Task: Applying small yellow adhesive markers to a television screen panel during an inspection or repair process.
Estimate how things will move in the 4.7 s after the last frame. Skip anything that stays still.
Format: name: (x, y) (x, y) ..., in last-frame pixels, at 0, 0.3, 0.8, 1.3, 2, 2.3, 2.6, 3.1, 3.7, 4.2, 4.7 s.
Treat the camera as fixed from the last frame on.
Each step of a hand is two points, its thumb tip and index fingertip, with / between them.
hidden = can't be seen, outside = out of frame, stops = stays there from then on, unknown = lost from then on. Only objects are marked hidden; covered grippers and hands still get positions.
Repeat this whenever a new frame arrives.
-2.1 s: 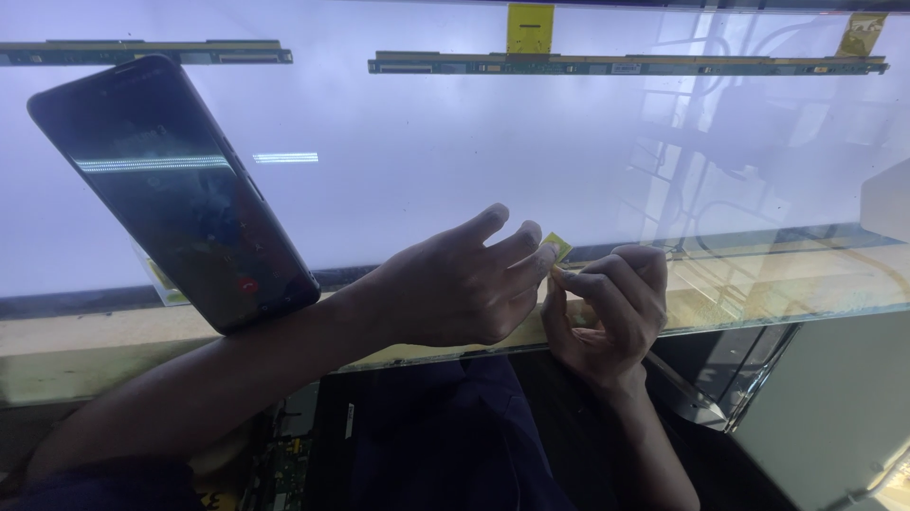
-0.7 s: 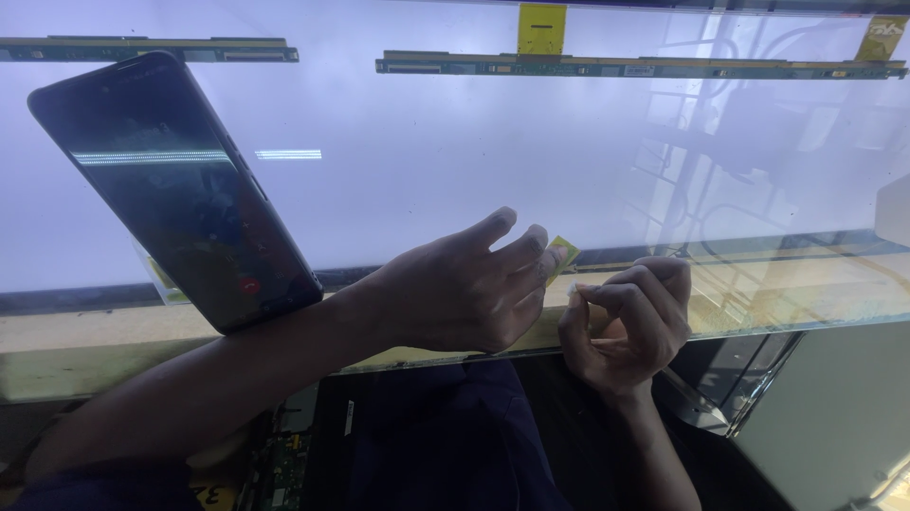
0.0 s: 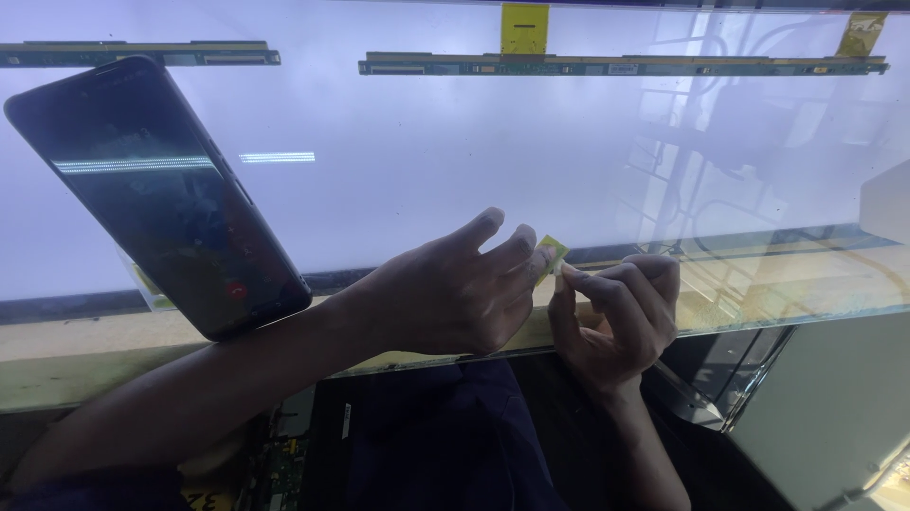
small white cotton wad: (559, 267) (559, 264) (577, 270) (577, 269) (562, 247) (570, 255) (569, 254) (570, 253) (575, 253) (571, 250) (577, 261)
left hand: (535, 282)/(523, 268) (532, 277)/(529, 260) (531, 274)/(535, 267) (536, 264)/(554, 247) (537, 258)/(548, 236) (536, 262)/(548, 233) (536, 262)/(544, 239) (538, 262)/(544, 239) (536, 262)/(547, 240) (536, 261)/(545, 243) (535, 258)/(546, 248)
right hand: (570, 263)/(569, 286) (573, 262)/(573, 288) (585, 268)/(587, 289) (586, 267)/(587, 287) (566, 245)/(569, 264) (579, 250)/(577, 277) (581, 250)/(579, 276) (581, 249)/(578, 275) (586, 248)/(580, 273) (580, 247)/(579, 270) (587, 258)/(589, 282)

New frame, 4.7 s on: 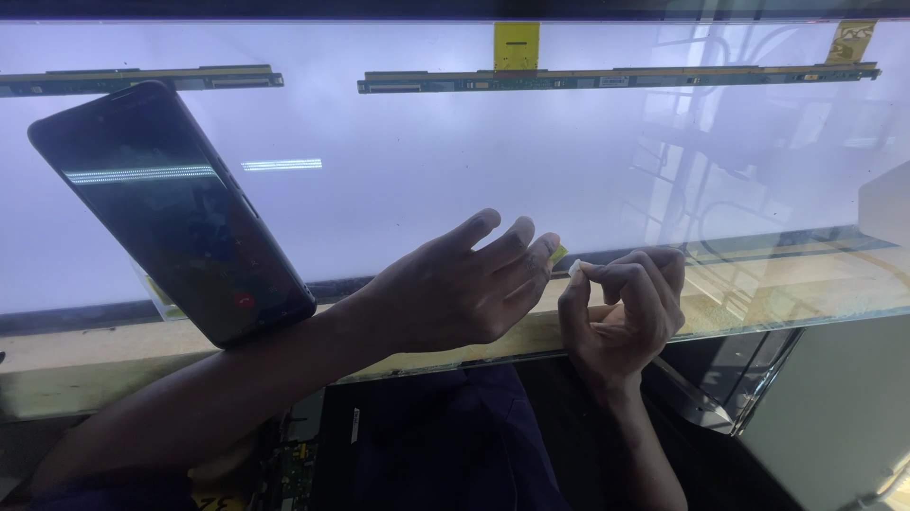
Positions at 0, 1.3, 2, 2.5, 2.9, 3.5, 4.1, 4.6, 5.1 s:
small yellow film tab: (556, 254) (555, 256) (557, 256) (553, 263) (563, 266) (559, 291) (574, 285) (574, 285) (565, 258)
small white cotton wad: (574, 267) (557, 263) (573, 257) (593, 279) (614, 286) (627, 304) (618, 302) (629, 307) (625, 298)
left hand: (532, 265)/(543, 254) (534, 270)/(536, 259) (533, 269)/(532, 260) (535, 265)/(554, 264) (538, 282)/(596, 263) (549, 297)/(562, 268) (560, 356)/(588, 345) (567, 286)/(558, 261) (550, 259)/(535, 258)
right hand: (584, 264)/(586, 288) (575, 264)/(570, 283) (584, 256)/(579, 281) (600, 276)/(604, 292) (621, 285)/(624, 301) (633, 304)/(629, 303) (625, 303)/(625, 300) (639, 311)/(632, 307) (632, 303)/(630, 304)

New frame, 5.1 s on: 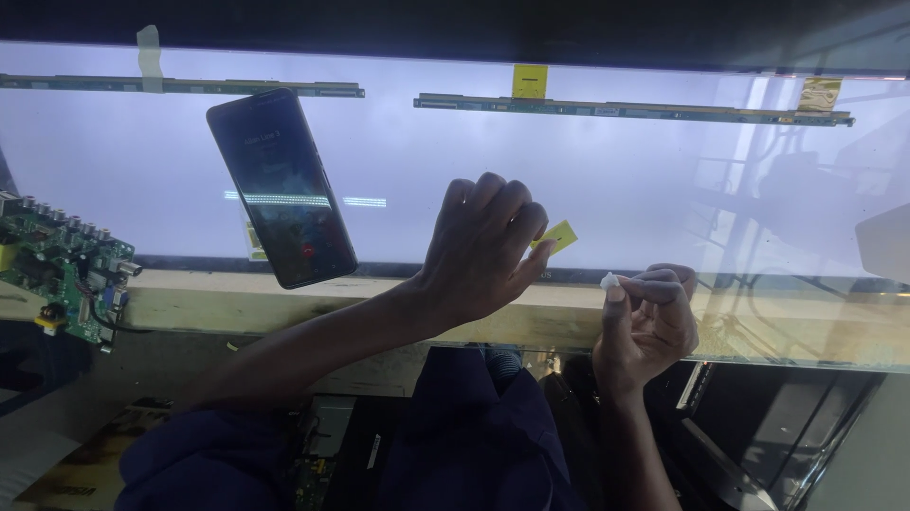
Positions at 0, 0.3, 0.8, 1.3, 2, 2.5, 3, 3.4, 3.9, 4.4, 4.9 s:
small yellow film tab: (557, 237) (564, 230) (554, 232) (551, 239) (469, 216) (465, 217) (460, 197) (479, 202) (518, 215) stops
small white cotton wad: (609, 281) (607, 277) (602, 267) (594, 265) (535, 214) (497, 229) (505, 259) (637, 296) outside outside outside
left hand: (547, 240)/(533, 235) (544, 260)/(544, 257) (542, 243)/(544, 229) (540, 250)/(523, 233) (457, 236)/(463, 231) (454, 233)/(455, 228) (451, 218)/(456, 219) (473, 220)/(467, 223) (504, 226)/(493, 233) stops
right hand: (613, 283)/(615, 289) (611, 276)/(613, 285) (606, 266)/(608, 273) (595, 262)/(596, 270) (535, 221)/(526, 221) (510, 223)/(503, 223) (519, 252)/(515, 251) (655, 302)/(652, 296) outside outside outside

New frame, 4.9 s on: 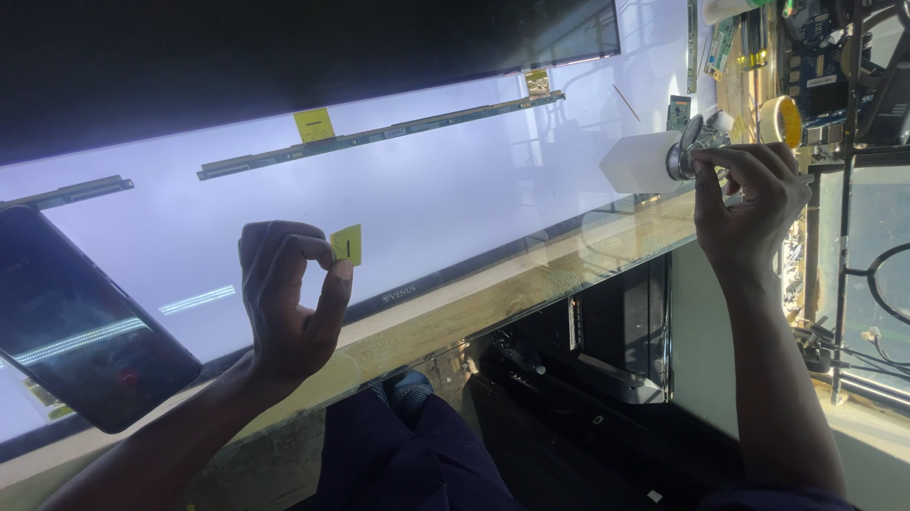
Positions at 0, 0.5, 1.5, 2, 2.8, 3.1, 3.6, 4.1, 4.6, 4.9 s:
small yellow film tab: (347, 246) (347, 246) (348, 242) (352, 242) (357, 243) (368, 240) stops
small white cotton wad: (694, 156) (695, 159) (693, 162) (693, 159) (706, 163) (712, 180) (403, 266) (413, 255) (397, 261) (381, 262)
left hand: (336, 263)/(331, 274) (335, 263)/(332, 274) (335, 262)/(330, 271) (338, 264)/(333, 271) (342, 262)/(337, 269) (362, 254)/(344, 266) (370, 260)/(349, 266) (374, 275)/(367, 278) (356, 279)/(361, 278) (356, 277)/(358, 276)
right hand: (700, 153)/(698, 154) (704, 160)/(701, 156) (699, 150)/(703, 155) (703, 147)/(705, 156) (725, 159)/(720, 168) (721, 185)/(716, 188) (403, 262)/(407, 263) (408, 247)/(416, 251) (390, 252)/(398, 253) (378, 259)/(386, 259)

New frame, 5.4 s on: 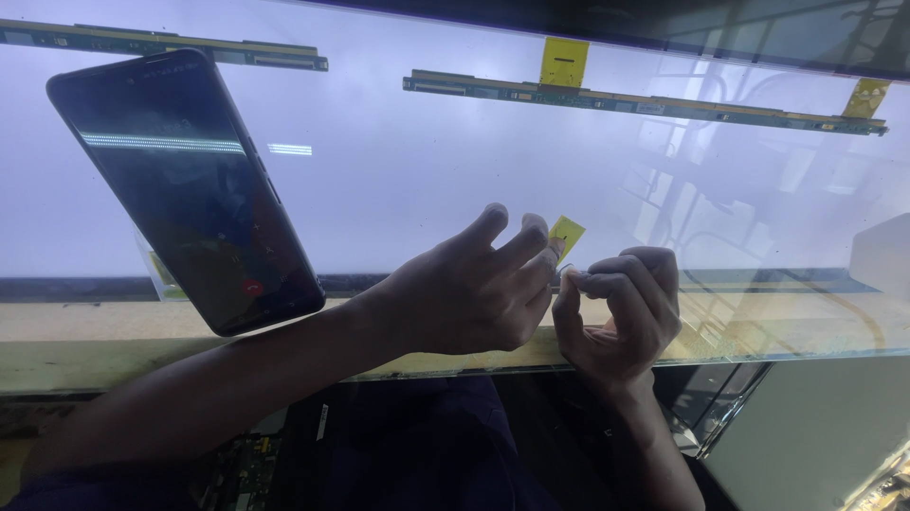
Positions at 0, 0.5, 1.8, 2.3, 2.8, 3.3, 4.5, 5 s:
small yellow film tab: (564, 237) (565, 234) (565, 239) (568, 233) (556, 227) (546, 248) (561, 241) (561, 243)
small white cotton wad: (566, 271) (561, 267) (580, 276) (585, 254) (581, 258) (569, 269) (565, 269) (562, 265)
left hand: (526, 272)/(519, 272) (525, 267)/(518, 267) (548, 263)/(531, 255) (552, 270)/(541, 250) (543, 271)/(526, 251) (534, 282)/(534, 275) (550, 275)/(536, 264) (549, 275)/(536, 264)
right hand: (571, 263)/(570, 282) (569, 259)/(568, 281) (585, 267)/(590, 288) (587, 250)/(595, 268) (587, 250)/(590, 272) (576, 253)/(585, 277) (572, 263)/(572, 286) (568, 260)/(574, 284)

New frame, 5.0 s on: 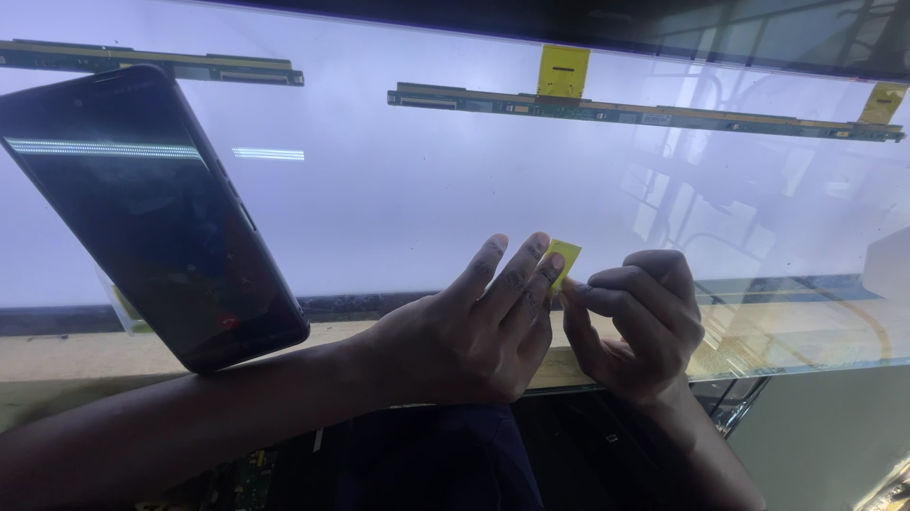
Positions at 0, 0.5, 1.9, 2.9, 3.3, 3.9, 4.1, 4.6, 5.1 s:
small white cotton wad: (564, 284) (587, 290) (561, 288) (570, 290) (578, 289) (586, 289) (588, 292) (583, 277) (576, 278)
left hand: (551, 298)/(536, 285) (553, 298)/(549, 272) (551, 305)/(552, 271) (551, 304)/(549, 270) (551, 310)/(556, 268) (556, 304)/(553, 278) (554, 304)/(554, 282) (554, 302)/(558, 274) (556, 310)/(554, 272)
right hand: (571, 278)/(578, 305) (596, 281)/(599, 303) (575, 283)/(573, 306) (578, 283)/(576, 309) (582, 281)/(582, 308) (593, 282)/(601, 308) (595, 286)/(603, 307) (591, 271)/(595, 295) (582, 274)/(590, 298)

